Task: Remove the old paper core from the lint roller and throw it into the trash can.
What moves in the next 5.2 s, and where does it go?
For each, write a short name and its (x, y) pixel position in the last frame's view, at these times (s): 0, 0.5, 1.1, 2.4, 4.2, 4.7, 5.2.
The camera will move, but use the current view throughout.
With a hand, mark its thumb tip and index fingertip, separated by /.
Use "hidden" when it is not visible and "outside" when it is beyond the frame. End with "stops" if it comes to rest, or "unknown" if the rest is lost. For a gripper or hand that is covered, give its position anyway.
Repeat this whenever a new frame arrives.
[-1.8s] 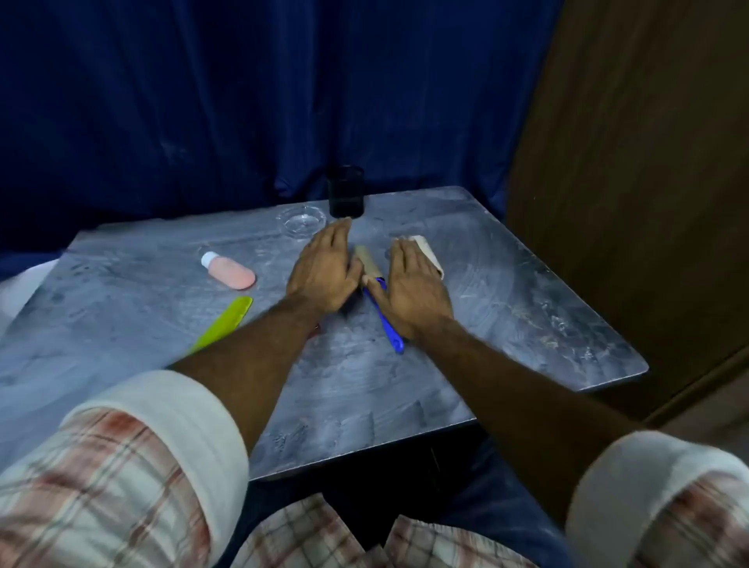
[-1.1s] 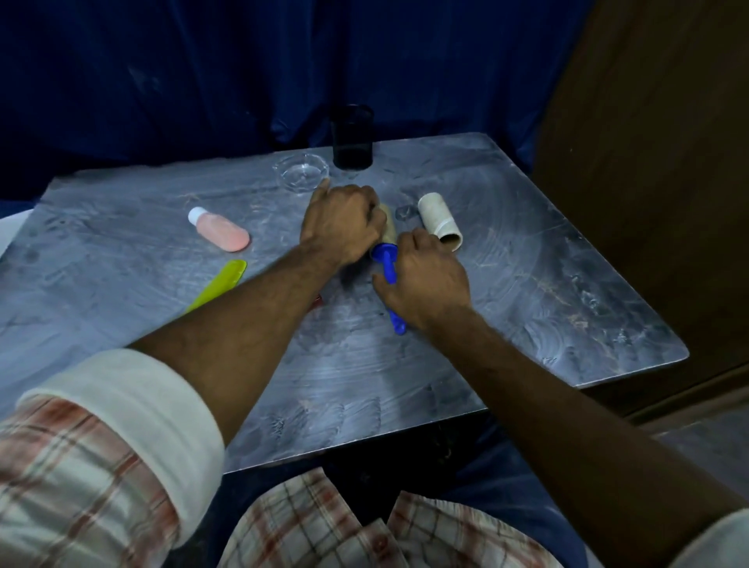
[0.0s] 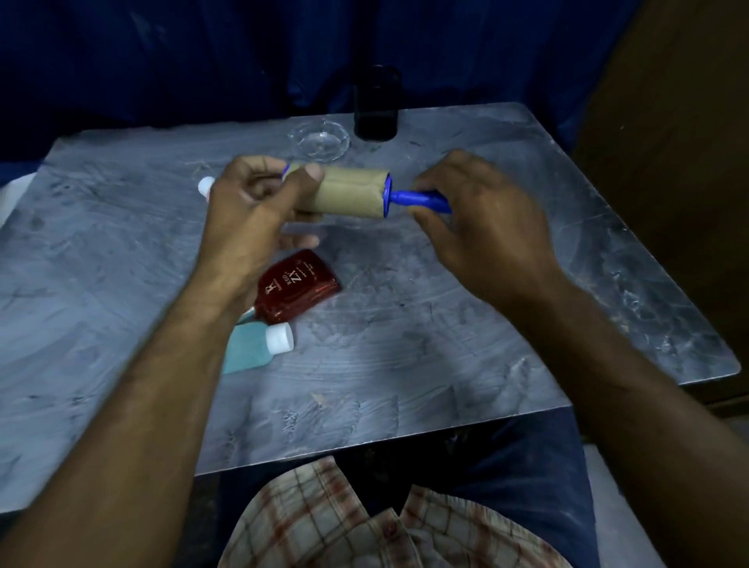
blue plastic lint roller handle: (396, 197) (369, 226) (327, 195) (227, 197) outside outside outside
brown cardboard core: (338, 191) (291, 219) (216, 198) (107, 234) hidden outside outside
left hand: (312, 170)/(289, 169) (253, 219)/(258, 218) (165, 195)/(191, 193) (22, 247)/(9, 211) unknown
right hand: (417, 209)/(421, 191) (402, 231)/(404, 217) (365, 195)/(366, 184) (280, 189)/(278, 173) outside outside outside

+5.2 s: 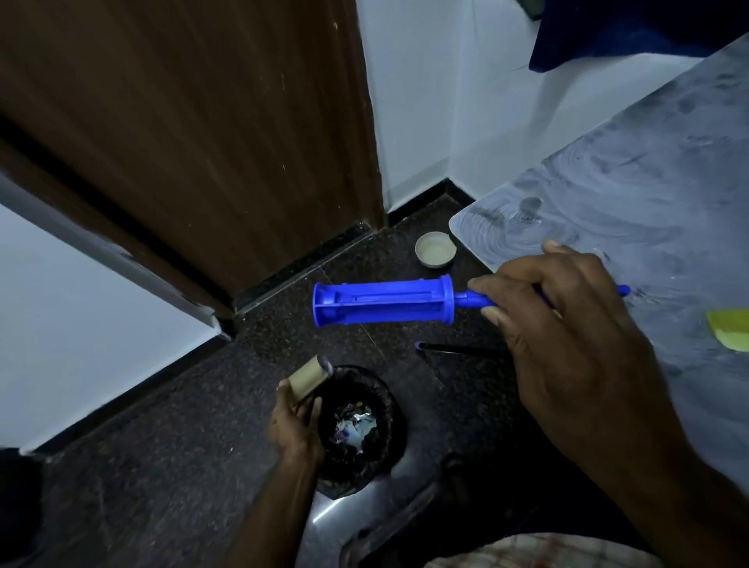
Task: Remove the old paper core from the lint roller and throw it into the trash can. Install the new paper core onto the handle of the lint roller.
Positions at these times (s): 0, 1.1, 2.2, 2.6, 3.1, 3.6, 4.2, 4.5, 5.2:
blue plastic lint roller handle: (461, 300) (443, 322) (612, 283) outside hidden hidden hidden hidden hidden
brown cardboard core: (308, 378) (366, 424) (366, 424) hidden hidden hidden hidden hidden hidden
left hand: (288, 381)/(294, 384) (297, 389)/(314, 392) (352, 147)/(386, 124) (685, 49)/(712, 29) outside unknown
right hand: (510, 300)/(495, 282) (483, 320)/(469, 304) (699, 306)/(669, 265) outside unknown

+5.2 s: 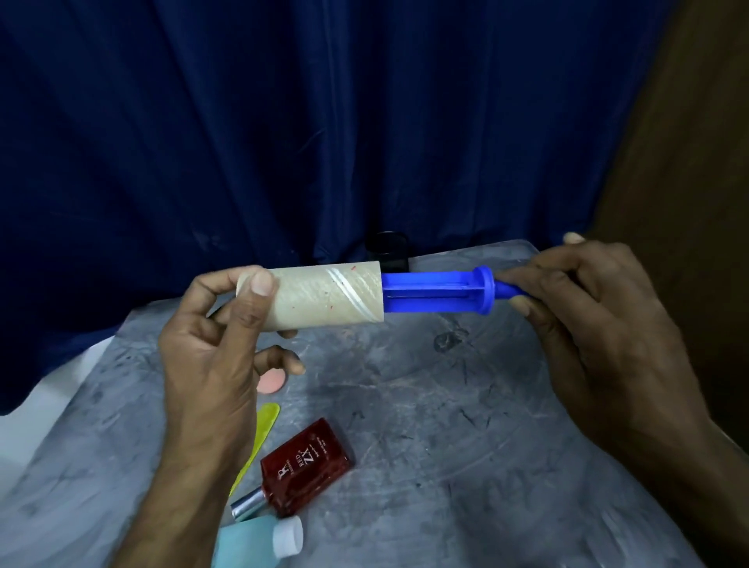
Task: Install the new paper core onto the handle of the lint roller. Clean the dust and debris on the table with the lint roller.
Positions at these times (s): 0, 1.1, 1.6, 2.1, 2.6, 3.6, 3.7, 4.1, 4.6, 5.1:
blue plastic lint roller handle: (497, 289) (407, 180) (380, 190) (383, 177) (342, 165) (388, 381) (387, 379) (391, 381) (393, 374) (469, 357)
off-white paper core: (314, 295) (315, 187) (263, 186) (258, 183) (212, 192) (372, 349) (370, 346) (374, 349) (379, 345) (455, 326)
left hand: (257, 271)/(266, 276) (263, 278)/(269, 301) (240, 193)/(251, 184) (145, 189)/(236, 204) (144, 207)/(158, 166) (357, 382)/(338, 336) (363, 381)/(338, 333) (367, 380)/(342, 334) (372, 377)/(348, 330) (377, 381)/(352, 330)
right hand: (527, 300)/(512, 275) (423, 176)/(411, 156) (395, 187)/(382, 163) (407, 183)/(412, 185) (363, 162)/(371, 158) (377, 384)/(400, 385) (375, 380)/(399, 381) (380, 392)/(406, 384) (387, 378)/(406, 375) (463, 360)/(483, 363)

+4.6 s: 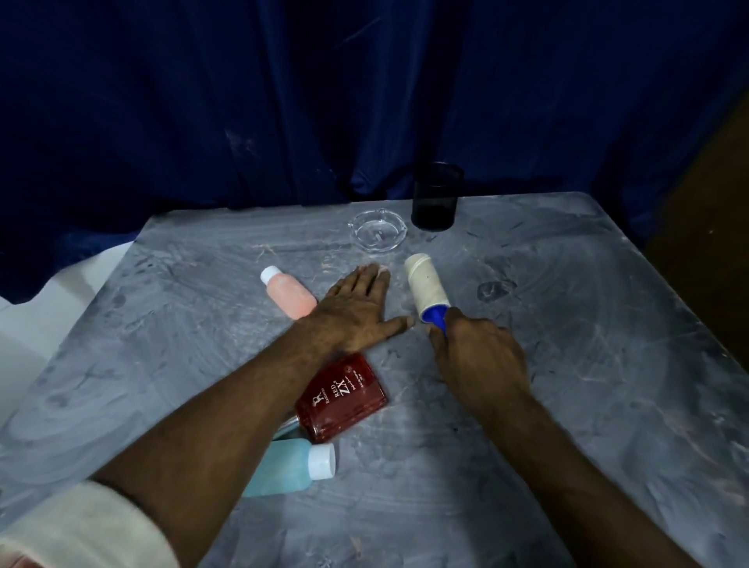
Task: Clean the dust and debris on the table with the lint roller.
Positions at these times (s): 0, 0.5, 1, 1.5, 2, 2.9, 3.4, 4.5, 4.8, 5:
blue plastic lint roller handle: (438, 317) (522, 310) (648, 321) (680, 327) (592, 311) (439, 317) (432, 317) (684, 327) (703, 333) (689, 328)
off-white paper core: (426, 285) (511, 275) (639, 287) (674, 293) (583, 277) (427, 284) (419, 285) (682, 294) (700, 299) (686, 295)
left hand: (411, 318)/(386, 266) (416, 322)/(390, 267) (418, 324)/(390, 268) (418, 324)/(391, 267) (419, 325)/(391, 267) (421, 337)/(385, 265) stops
right hand: (432, 321)/(449, 320) (517, 312)/(534, 318) (640, 325)/(656, 338) (674, 331)/(694, 347) (583, 318)/(601, 320) (439, 325)/(451, 319) (431, 323)/(444, 322) (679, 332)/(697, 351) (691, 342)/(712, 365) (679, 338)/(698, 356)

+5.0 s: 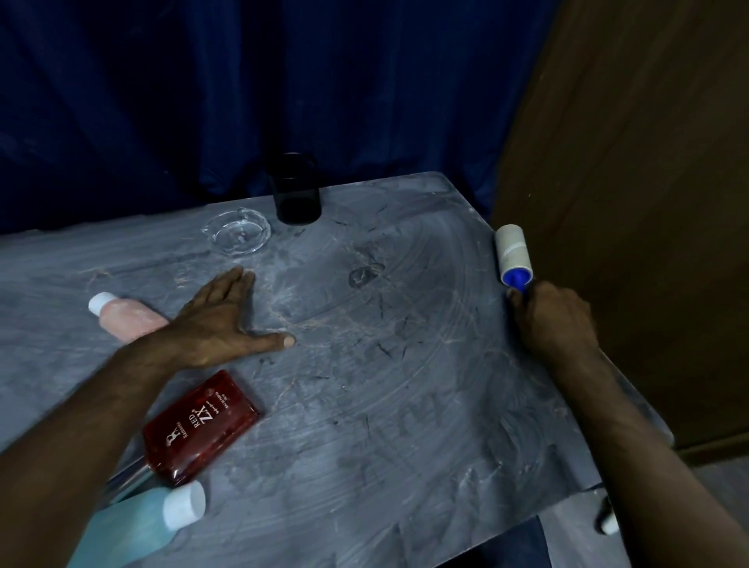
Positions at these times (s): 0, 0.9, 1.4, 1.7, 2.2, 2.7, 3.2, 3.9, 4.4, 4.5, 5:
blue plastic lint roller handle: (518, 280) (339, 291) (308, 301) (305, 305) (306, 314) (378, 291) (512, 290) (531, 296) (445, 285) (428, 285) (353, 293)
off-white paper core: (513, 252) (324, 260) (290, 270) (290, 275) (290, 282) (366, 260) (508, 260) (528, 265) (438, 254) (420, 253) (339, 262)
right hand: (512, 290)/(529, 302) (337, 301)/(354, 296) (310, 317)/(326, 309) (308, 319)/(324, 315) (310, 329)/(324, 323) (375, 300)/(392, 303) (508, 302)/(523, 317) (522, 308)/(539, 321) (441, 296)/(459, 298) (423, 296)/(441, 296) (357, 307)/(369, 301)

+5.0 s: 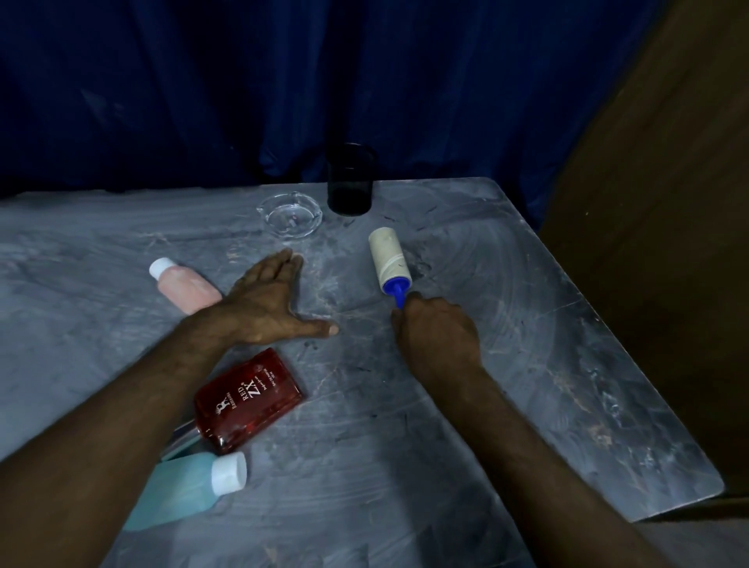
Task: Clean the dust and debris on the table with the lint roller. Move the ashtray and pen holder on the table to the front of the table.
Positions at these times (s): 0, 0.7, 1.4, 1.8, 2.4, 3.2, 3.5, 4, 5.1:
clear glass ashtray: (290, 215) (290, 215) (290, 215) (293, 214) (276, 188) (28, 320) (50, 314) (69, 307) (66, 305)
left hand: (339, 328)/(300, 250) (337, 329)/(300, 251) (325, 284)/(308, 240) (274, 208)/(256, 181) (237, 178)/(228, 183) outside outside outside/(6, 303) outside/(7, 301)
right hand: (404, 305)/(415, 301) (390, 300)/(428, 308) (380, 276)/(404, 272) (341, 208)/(330, 199) (287, 204)/(284, 207) (25, 330)/(13, 337) (38, 325)/(33, 329) (62, 317)/(56, 326) (55, 314)/(58, 316)

